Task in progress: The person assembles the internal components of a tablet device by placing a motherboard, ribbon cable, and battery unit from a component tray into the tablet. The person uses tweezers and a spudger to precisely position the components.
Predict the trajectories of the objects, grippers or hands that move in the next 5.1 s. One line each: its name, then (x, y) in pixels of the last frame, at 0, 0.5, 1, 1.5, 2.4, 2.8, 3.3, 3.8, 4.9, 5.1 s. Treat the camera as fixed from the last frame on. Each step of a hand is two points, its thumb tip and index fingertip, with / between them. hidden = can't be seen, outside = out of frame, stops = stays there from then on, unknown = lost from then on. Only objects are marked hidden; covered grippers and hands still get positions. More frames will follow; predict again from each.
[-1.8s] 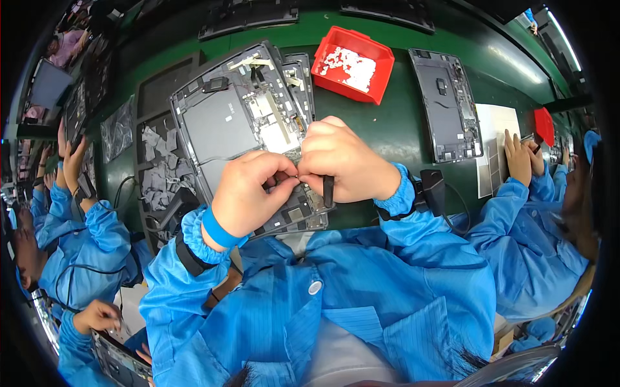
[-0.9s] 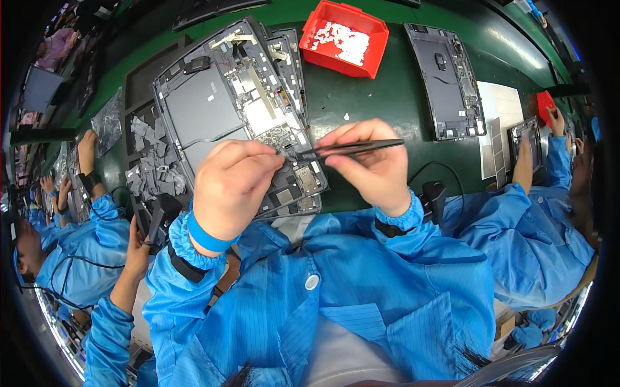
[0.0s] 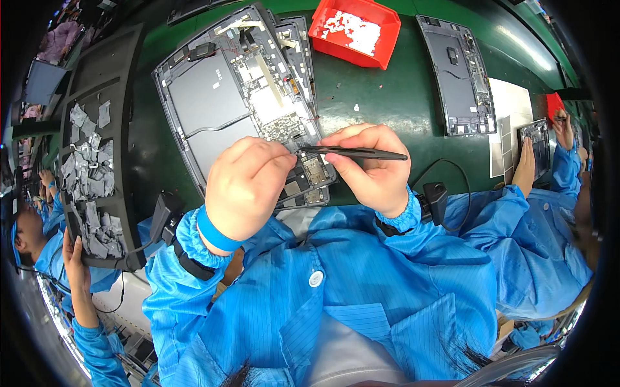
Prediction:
black tweezers: (356, 153) (352, 169) (362, 179) (346, 183) (339, 190) (352, 182) (360, 174) (348, 104) (294, 69) (267, 98)
small gray module with cable: hidden hidden hidden hidden hidden hidden hidden (138, 146) (146, 90) (145, 90)
small gray module with cable: hidden hidden hidden hidden hidden hidden hidden (135, 114) (178, 131) (177, 126)
left hand: (279, 168)/(289, 159) (290, 192)/(296, 179) (273, 194)/(287, 179) (285, 194)/(288, 184) (283, 195)/(288, 183) (161, 148)/(160, 136) (158, 150)/(155, 143) (137, 144)/(119, 135) (150, 104)/(144, 85) (155, 102)/(135, 88)
right hand: (329, 156)/(342, 147) (321, 166)/(338, 155) (328, 176)/(350, 166) (317, 176)/(338, 170) (315, 180)/(336, 179) (328, 175)/(350, 173) (336, 170)/(359, 167) (314, 101)/(332, 83) (255, 75)/(256, 56) (197, 128)/(195, 106)

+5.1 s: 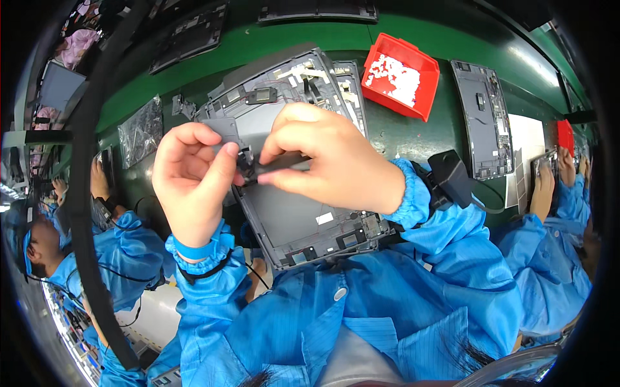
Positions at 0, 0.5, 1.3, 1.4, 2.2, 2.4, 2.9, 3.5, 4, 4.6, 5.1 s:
black tweezers: (348, 163) (304, 216) (306, 245) (307, 241) (397, 101) (400, 104) (386, 137) (394, 123) (393, 122) (396, 130) (395, 128)
small gray module with cable: (222, 134) (230, 165) (194, 116) (194, 115) (255, 109) (267, 103) (280, 85) (285, 82) (284, 80) (293, 86) (295, 83)
small gray module with cable: (249, 170) (259, 174) (274, 180) (276, 181) (280, 192) stops
left hand: (233, 149)/(210, 130) (247, 169)/(222, 148) (208, 116)/(198, 104) (204, 114)/(194, 102) (263, 114)/(253, 101) (278, 107)/(264, 97) (283, 83)/(275, 70) (297, 90)/(286, 69) (296, 87)/(285, 66) (307, 95)/(292, 75) (307, 93)/(294, 74)
right hand: (274, 178)/(272, 156) (274, 181)/(274, 163) (320, 209)/(307, 201) (323, 208)/(310, 200) (364, 109)/(370, 90) (366, 115)/(371, 94) (350, 132)/(359, 119) (363, 129)/(380, 109) (360, 125)/(376, 109) (358, 126)/(380, 115) (357, 124)/(378, 116)

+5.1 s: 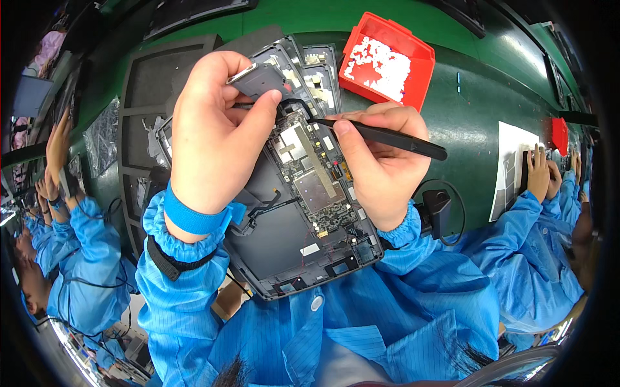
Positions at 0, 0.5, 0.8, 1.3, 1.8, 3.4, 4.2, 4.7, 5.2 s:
black tweezers: (384, 136) (380, 140) (372, 155) (364, 152) (386, 123) hidden hidden hidden (367, 213)
open gray tablet chassis: (286, 186) (286, 186) (286, 186) (286, 186) (286, 186) outside outside (163, 69) (163, 69)
open gray tablet chassis: hidden hidden hidden hidden (135, 27) (123, 42) (159, 8) outside (272, 168)
small gray module with cable: (259, 81) (260, 81) (262, 91) (271, 86) hidden hidden hidden hidden hidden
left hand: (273, 93)/(257, 70) (268, 93)/(254, 73) (277, 102)/(258, 75) (286, 111)/(265, 54) (300, 105)/(278, 43) (151, 25)/(149, 23) (172, 22)/(170, 23) (115, 17)/(125, 6) (217, 194)/(194, 151)
right hand: (337, 130)/(364, 120) (335, 127)/(359, 121) (330, 133)/(350, 133) (330, 133)/(347, 134) (351, 118)/(363, 108) outside outside outside (351, 216)/(350, 186)

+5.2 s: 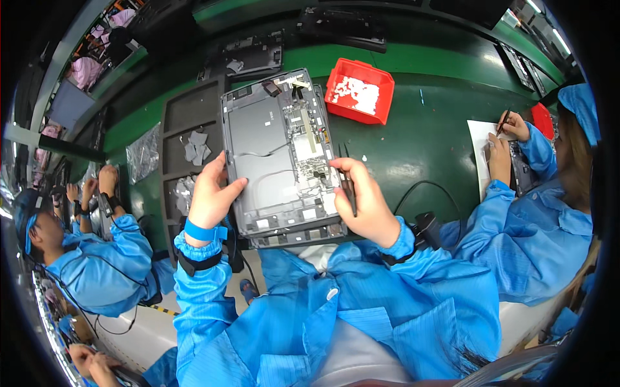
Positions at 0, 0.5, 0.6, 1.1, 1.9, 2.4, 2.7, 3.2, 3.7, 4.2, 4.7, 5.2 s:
black tweezers: (350, 184) (364, 204) (349, 208) (346, 212) (393, 172) (364, 195) (362, 198) (362, 208) (396, 136) (395, 148) (398, 153) (411, 165)
left hand: (241, 180)/(227, 152) (308, 188)/(316, 179) (307, 193)/(313, 185) (314, 195)/(319, 183) (307, 195)/(311, 188) (307, 203)/(310, 196) (311, 212)/(318, 200) (322, 221)/(320, 197) (330, 227)/(320, 195) (332, 228)/(318, 198) (333, 228)/(319, 199) (324, 226)/(314, 197)
right hand: (339, 189)/(334, 163) (343, 187)/(344, 180) (329, 196)/(332, 188) (332, 192)/(336, 191) (367, 169)/(368, 160) (346, 201)/(349, 190) (347, 202)/(351, 193) (345, 207)/(349, 198) (381, 140)/(381, 140) (387, 149)/(383, 143) (388, 152)/(384, 147) (401, 156)/(398, 157)

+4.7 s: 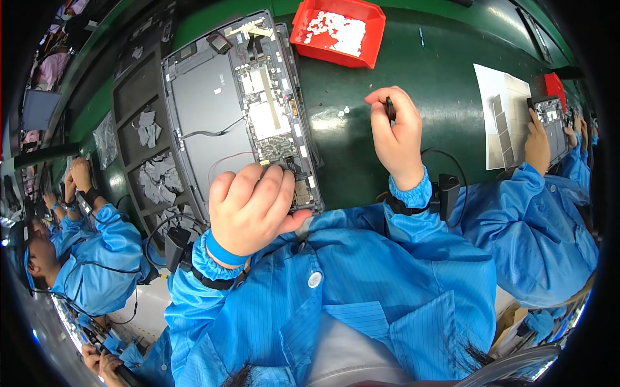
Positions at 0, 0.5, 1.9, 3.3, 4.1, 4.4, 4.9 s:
black tweezers: (390, 109) (407, 130) (328, 88) (333, 66) (334, 80) (333, 78) (329, 87)
small gray module with cable: hidden hidden (121, 95) (223, 29) (241, 26) (238, 28) (235, 30)
left hand: (308, 208)/(287, 175) (297, 206)/(280, 173) (130, 113)/(119, 90) (231, 40)/(211, 17) (251, 41)/(228, 4) unknown
right hand: (377, 107)/(373, 101) (394, 117)/(391, 118) (298, 93)/(313, 72) (318, 66)/(333, 61) (302, 74)/(325, 69) (303, 73)/(325, 67) (300, 79)/(323, 75)

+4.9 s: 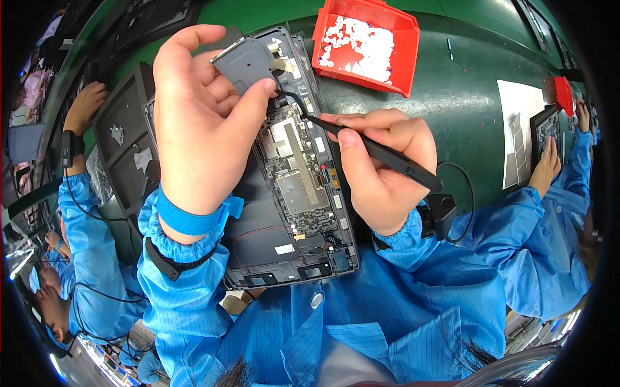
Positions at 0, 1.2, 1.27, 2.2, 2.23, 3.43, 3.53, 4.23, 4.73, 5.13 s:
black tweezers: (378, 152) (392, 184) (383, 160) (433, 39) (428, 14) hidden hidden (328, 10) (395, 145) (350, 186)
open gray tablet chassis: (269, 172) (269, 172) (269, 172) (168, 1) outside outside outside (113, 55) stops
open gray tablet chassis: hidden hidden hidden (48, 116) (48, 116) (117, 30) (112, 16) (186, 119) (257, 205) (257, 205)
small gray module with cable: (245, 65) (270, 52) (270, 52) (270, 52) (270, 52) hidden hidden hidden hidden hidden
left hand: (268, 80)/(223, 25) (186, 195)/(161, 161) (198, 212)/(171, 179) (93, 86)/(100, 43) (91, 57)/(99, 21) (130, 33)/(127, 33) (102, 28)/(109, 27) (158, 171)/(163, 132) (240, 198)/(256, 176) (306, 188)/(305, 183)
right hand: (339, 136)/(371, 134) (363, 181)/(366, 159) (362, 187)/(361, 167) (477, 25)/outside outside outside outside (275, 13)/(288, 39) (372, 136)/(359, 121) (324, 189)/(324, 182)

